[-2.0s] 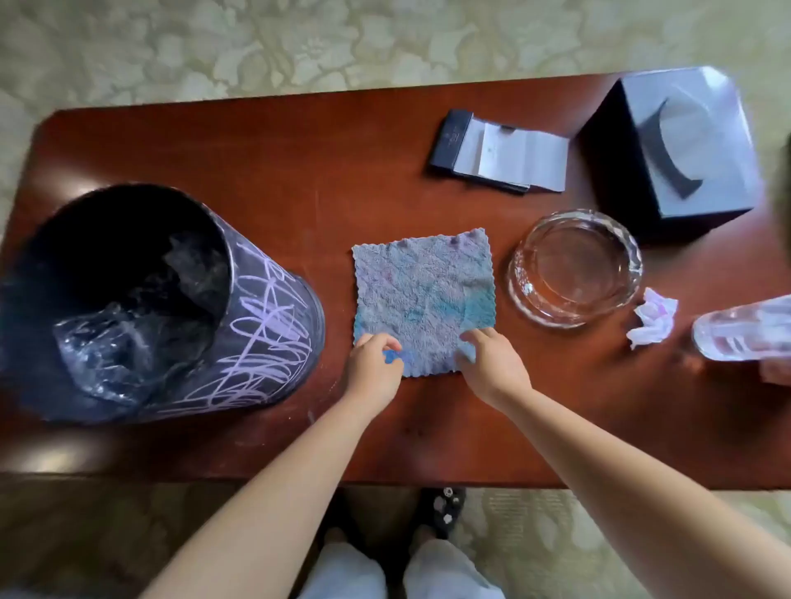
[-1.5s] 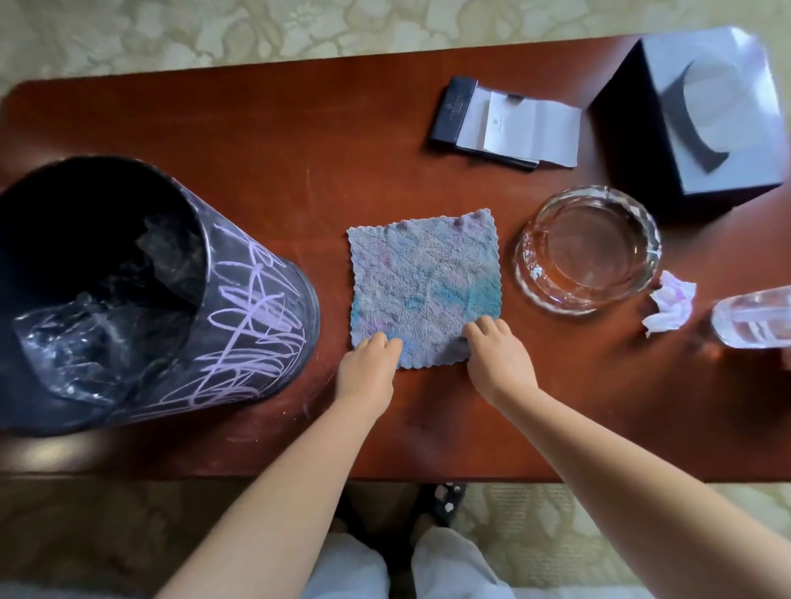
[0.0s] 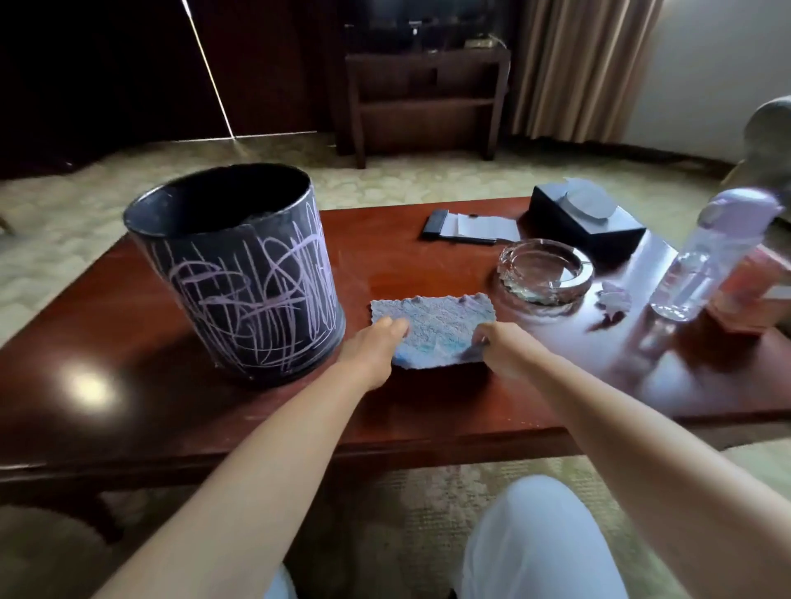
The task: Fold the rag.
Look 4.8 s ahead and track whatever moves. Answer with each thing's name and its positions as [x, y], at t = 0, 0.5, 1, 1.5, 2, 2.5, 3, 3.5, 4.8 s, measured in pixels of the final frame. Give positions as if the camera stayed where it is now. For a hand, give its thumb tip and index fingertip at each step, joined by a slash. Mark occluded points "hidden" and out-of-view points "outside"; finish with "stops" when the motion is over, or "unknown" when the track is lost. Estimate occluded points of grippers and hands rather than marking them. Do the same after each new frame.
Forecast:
purple and blue-gray rag: [435, 331] [442, 353] [438, 337] [435, 341] [433, 341] [438, 348] [435, 351] [433, 350] [397, 326]
left hand: [372, 351]/[405, 331] [373, 349]/[395, 353] [370, 307]/[386, 306] [359, 321]/[375, 316] [387, 328]/[401, 319] [393, 325]/[408, 321] [402, 339]/[404, 338] [408, 335]/[401, 332] [365, 320]/[375, 316]
right hand: [471, 352]/[472, 350] [512, 378]/[480, 369] [494, 304]/[481, 303] [494, 325]/[484, 323] [470, 326]/[464, 316] [478, 331]/[468, 325] [467, 334]/[470, 337] [457, 335]/[466, 334] [406, 308]/[387, 320]

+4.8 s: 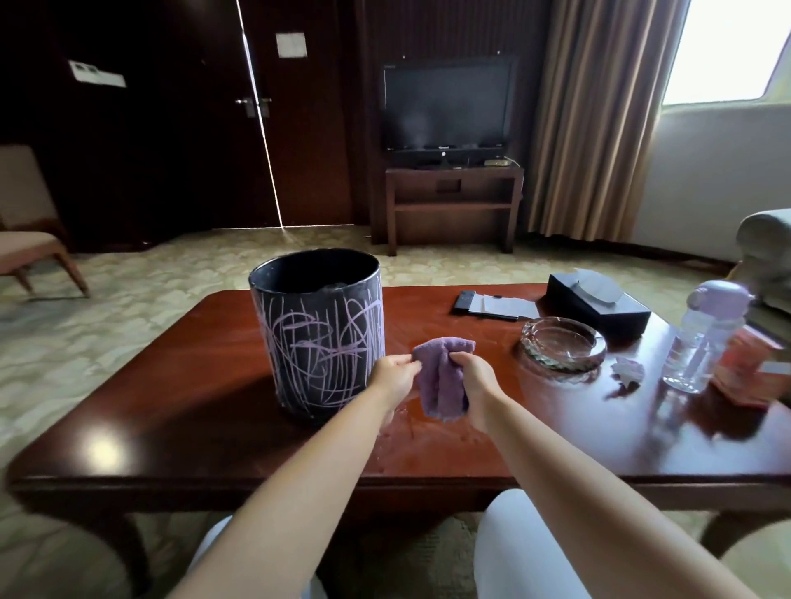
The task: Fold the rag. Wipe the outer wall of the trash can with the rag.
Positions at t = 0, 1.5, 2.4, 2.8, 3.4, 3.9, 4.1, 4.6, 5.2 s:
purple and blue-gray rag: [441, 375] [372, 331] [358, 323] [360, 338] [354, 334] [358, 377] [359, 363] [363, 419] [362, 424]
left hand: [420, 364]/[428, 360] [307, 268]/[317, 269] [335, 281]/[334, 292] [336, 279]/[328, 297] [337, 276]/[322, 298] [336, 274]/[329, 296] [335, 275]/[321, 301] stops
right hand: [451, 357]/[437, 366] [361, 306]/[367, 301] [353, 320]/[360, 320] [355, 333]/[360, 335] [355, 340]/[355, 331] [357, 373]/[362, 375] [359, 364]/[362, 362] [361, 397]/[368, 399] [359, 399]/[367, 404]

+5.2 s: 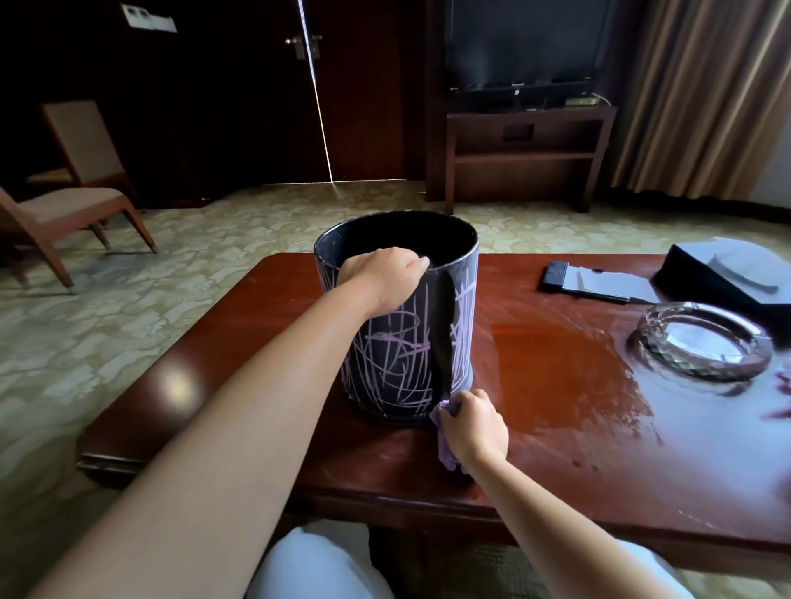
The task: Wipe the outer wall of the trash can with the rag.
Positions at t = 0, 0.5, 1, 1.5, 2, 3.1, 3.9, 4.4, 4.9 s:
purple and blue-gray rag: [446, 431] [449, 415] [447, 338] [447, 294] [446, 296] [515, 319] [467, 299] [466, 307] [457, 350]
black trash can with purple scribbles: [398, 319] [398, 318] [399, 319] [399, 320] [399, 320] [404, 321] [418, 322] stops
left hand: [423, 244]/[405, 282] [421, 244]/[405, 280] [413, 247]/[404, 280] [414, 246]/[417, 274] [405, 246]/[419, 269] [449, 256]/[443, 262] [430, 270]/[442, 268] [437, 279]/[441, 271] [465, 277]/[447, 285]
right hand: [443, 401]/[452, 407] [449, 388]/[450, 394] [452, 310]/[456, 311] [453, 261]/[452, 258] [454, 260]/[444, 268] [528, 277]/[525, 277] [470, 267]/[462, 263] [465, 290]/[467, 288] [458, 329]/[460, 330]

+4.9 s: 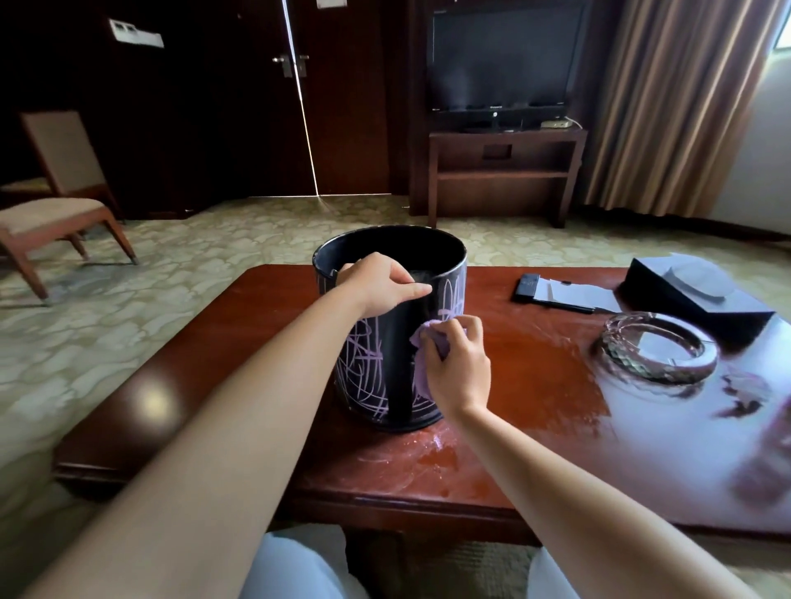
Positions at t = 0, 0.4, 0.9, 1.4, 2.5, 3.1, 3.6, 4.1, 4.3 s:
purple and blue-gray rag: [428, 354] [427, 381] [426, 418] [425, 430] [435, 433] [429, 442] [442, 436] [443, 438] [419, 454]
left hand: [434, 286]/[418, 294] [441, 289]/[408, 297] [443, 291]/[410, 282] [442, 290]/[408, 273] [439, 291]/[407, 295] [405, 274]/[361, 305] [400, 248]/[392, 283] [380, 270]/[394, 278] [381, 273]/[392, 279]
right hand: [428, 335]/[431, 335] [431, 360]/[438, 363] [428, 393]/[434, 394] [429, 402]/[433, 405] [442, 405]/[441, 406] [438, 414]/[439, 414] [449, 412]/[445, 412] [450, 414]/[441, 414] [430, 421]/[428, 425]

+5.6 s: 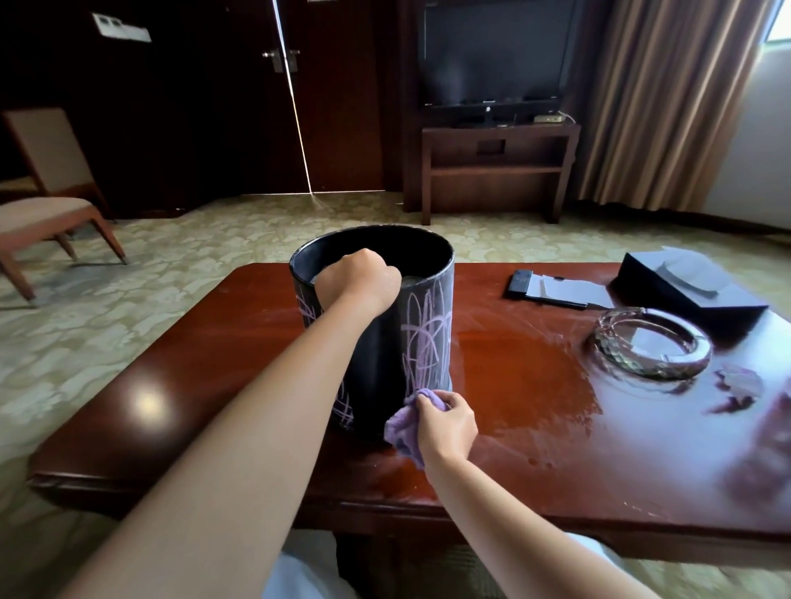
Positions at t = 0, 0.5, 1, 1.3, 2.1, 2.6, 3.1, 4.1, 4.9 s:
purple and blue-gray rag: [409, 425] [408, 415] [411, 406] [409, 401] [412, 389] [415, 384] [407, 388] [406, 380] [423, 375]
right hand: [425, 398]/[425, 396] [427, 392]/[431, 392] [427, 375]/[433, 376] [422, 374]/[428, 370] [422, 363]/[426, 358] [422, 361]/[429, 354] [413, 369]/[418, 358] [412, 357]/[414, 349] [427, 352]/[429, 347]

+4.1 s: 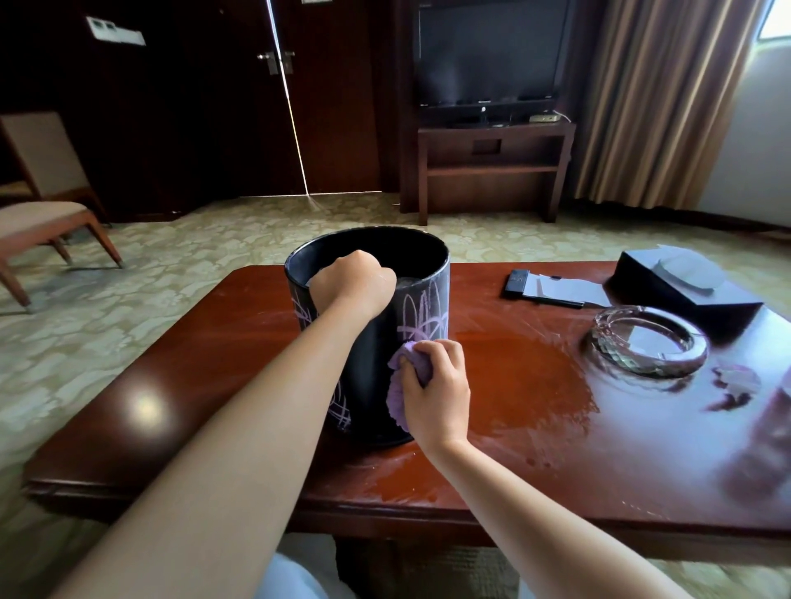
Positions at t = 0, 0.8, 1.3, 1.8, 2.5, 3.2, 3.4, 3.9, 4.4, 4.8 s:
purple and blue-gray rag: [403, 382] [420, 376] [422, 367] [427, 358] [429, 339] [419, 323] [415, 319] [402, 317] [363, 309] [377, 316]
left hand: [369, 273]/[369, 289] [370, 275]/[370, 290] [369, 273]/[370, 289] [368, 275]/[370, 293] [370, 273]/[371, 290] [363, 269]/[377, 284] [357, 267]/[375, 279] [351, 265]/[380, 266] [344, 239]/[365, 240] [313, 214]/[337, 217]
right hand: [408, 358]/[411, 350] [423, 353]/[425, 348] [428, 340]/[429, 335] [430, 333]/[427, 329] [429, 311]/[427, 312] [423, 299]/[422, 296] [419, 293]/[413, 292] [399, 288]/[395, 301] [357, 298]/[368, 312] [367, 284]/[373, 298]

